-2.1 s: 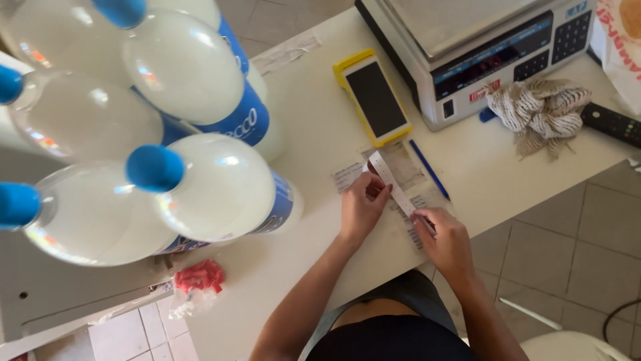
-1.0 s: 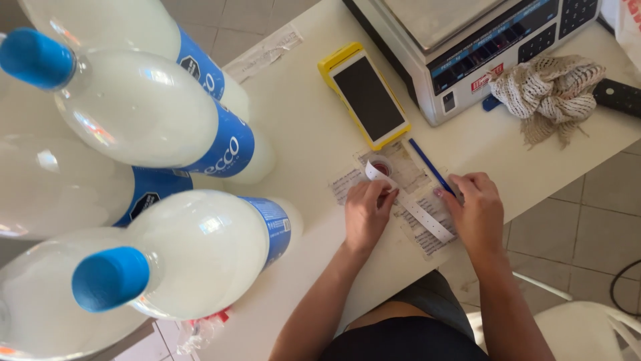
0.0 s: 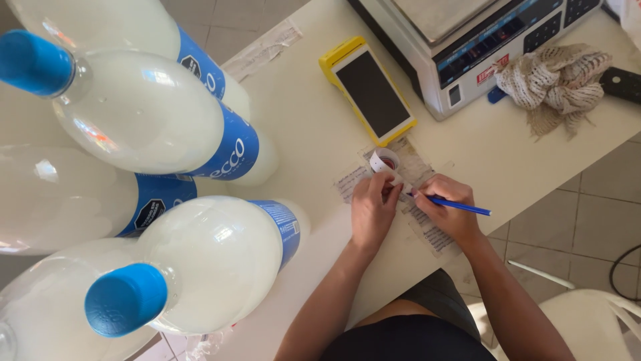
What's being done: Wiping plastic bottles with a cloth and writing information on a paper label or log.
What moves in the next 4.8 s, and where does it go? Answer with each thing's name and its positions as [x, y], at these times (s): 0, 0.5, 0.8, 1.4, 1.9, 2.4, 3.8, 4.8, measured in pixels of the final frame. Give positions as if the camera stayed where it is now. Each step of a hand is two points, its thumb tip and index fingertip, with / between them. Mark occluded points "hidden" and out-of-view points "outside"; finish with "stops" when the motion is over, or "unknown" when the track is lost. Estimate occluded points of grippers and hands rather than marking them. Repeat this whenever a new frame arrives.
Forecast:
blue pen: [451, 204] [448, 203] [449, 204] [450, 203] [451, 202] [451, 203] [443, 160] [443, 160]
left hand: [400, 184]/[392, 180] [398, 184]/[391, 180] [399, 184]/[392, 180] [398, 184]/[391, 180] [398, 184]/[391, 180] [398, 184]/[391, 180] [399, 183]/[385, 170] [395, 185]/[377, 163]
right hand: [414, 188]/[423, 198] [411, 187]/[421, 198] [412, 187]/[423, 198] [412, 185]/[423, 196] [413, 184]/[423, 196] [414, 183]/[424, 196] [445, 176]/[463, 166] [407, 190]/[405, 188]

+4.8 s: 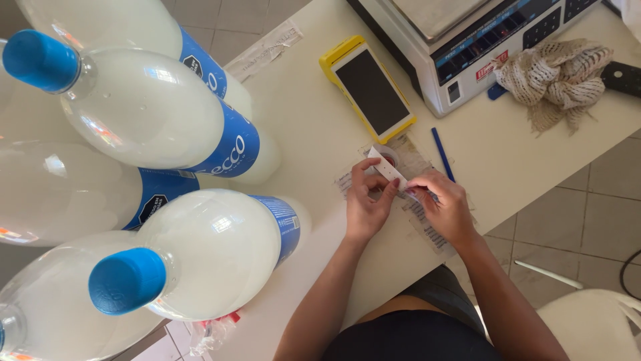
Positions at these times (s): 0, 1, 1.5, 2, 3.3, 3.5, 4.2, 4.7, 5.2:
blue pen: [443, 154] [443, 154] [443, 154] [443, 154] [443, 154] [443, 154] [458, 199] [454, 205] [442, 192]
small white price sticker: hidden [418, 202] [363, 179] [161, 155] [152, 143] stops
left hand: [396, 181]/[378, 160] [393, 181]/[379, 161] [394, 187]/[383, 165] [389, 180]/[384, 182] [397, 187]/[387, 168] [400, 189]/[389, 168] [399, 187]/[390, 165] [389, 182]/[381, 164] [386, 179]/[379, 166]
right hand: [408, 186]/[405, 185] [425, 197]/[422, 201] [370, 186]/[374, 180] [173, 157]/[167, 147] [393, 142]/[398, 135] [436, 164]/[456, 158] [429, 178]/[430, 180] [414, 182]/[411, 179] [404, 183]/[409, 185]

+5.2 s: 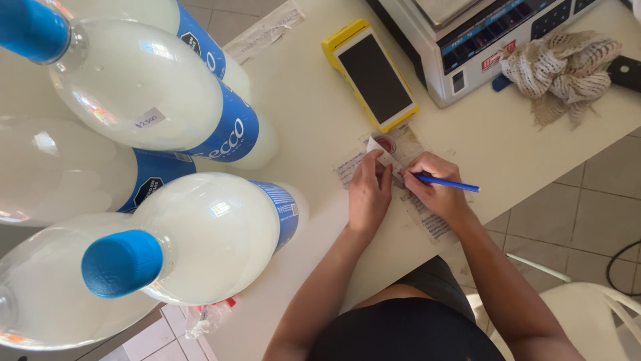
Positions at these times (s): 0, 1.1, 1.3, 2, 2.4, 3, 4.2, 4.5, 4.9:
blue pen: [443, 182] [438, 183] [439, 183] [439, 183] [439, 183] [439, 181] [437, 148] stops
small white price sticker: hidden hidden hidden hidden hidden hidden hidden [393, 179] [403, 195]
right hand: [405, 172]/[409, 174] [395, 171]/[405, 177] [397, 168]/[406, 175] [397, 168]/[406, 175] [398, 168]/[407, 175] [400, 166]/[409, 173] [404, 181]/[400, 175] [397, 181]/[394, 178] [407, 185]/[405, 189]

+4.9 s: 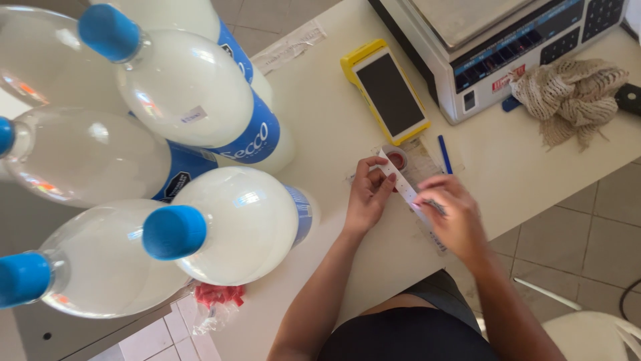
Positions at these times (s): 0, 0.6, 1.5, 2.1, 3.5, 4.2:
blue pen: [446, 158] [446, 158] [446, 158] [446, 158] [438, 217] [449, 205]
small white price sticker: [414, 205] outside outside hidden hidden hidden
left hand: [392, 176]/[387, 162] [400, 183]/[397, 168] [400, 182]/[399, 169] [402, 180]/[399, 167] [405, 181]/[402, 166] [398, 179]/[391, 160]
right hand: [418, 196]/[416, 200] [234, 11]/[240, 10] outside [358, 89]/[372, 85] [426, 193]/[425, 192] [431, 182]/[426, 176]

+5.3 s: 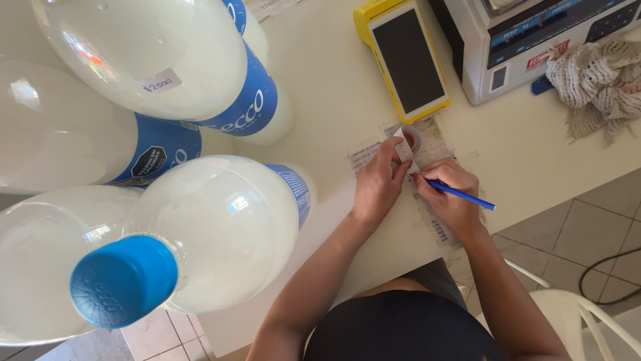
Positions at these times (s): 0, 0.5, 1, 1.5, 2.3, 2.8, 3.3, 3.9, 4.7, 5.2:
blue pen: [456, 193] [455, 194] [457, 194] [457, 193] [459, 192] [460, 192] [472, 143] [454, 141] stops
small white price sticker: hidden hidden hidden hidden hidden hidden hidden hidden [416, 180] [437, 210]
right hand: [415, 171]/[423, 178] [413, 171]/[421, 179] [416, 171]/[425, 179] [417, 170]/[425, 180] [417, 168]/[428, 178] [421, 166]/[428, 177] [466, 158]/[477, 162] [419, 176]/[428, 164] [423, 174]/[418, 177] [442, 219]/[447, 212]

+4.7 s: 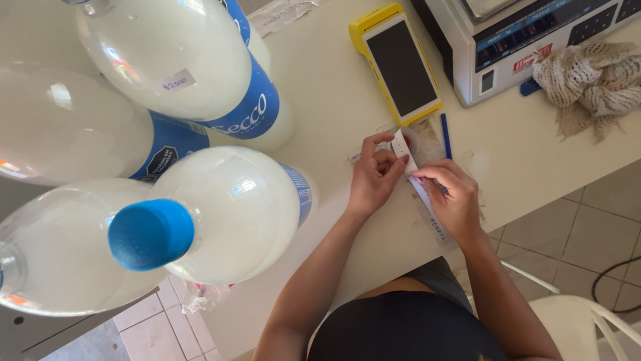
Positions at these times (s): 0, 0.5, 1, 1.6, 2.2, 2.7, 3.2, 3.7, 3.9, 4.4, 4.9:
small white price sticker: [413, 178] [432, 202] [177, 326] [117, 300] [105, 312] [114, 306] [112, 311] [117, 300] [121, 298] [132, 288] [152, 269]
left hand: [403, 160]/[391, 139] [402, 159]/[391, 141] [394, 177]/[386, 153] [403, 173]/[402, 152] [405, 168]/[402, 150] [402, 167]/[401, 151] [403, 169]/[402, 153] stops
right hand: [419, 172]/[415, 174] [437, 210]/[442, 203] outside/[183, 329] [130, 309]/[115, 299] [141, 309]/[117, 309] [139, 298]/[125, 312] [130, 305]/[127, 312] [121, 289]/[138, 283] [124, 289]/[142, 282] [154, 277]/[153, 282] [164, 268]/[175, 271]

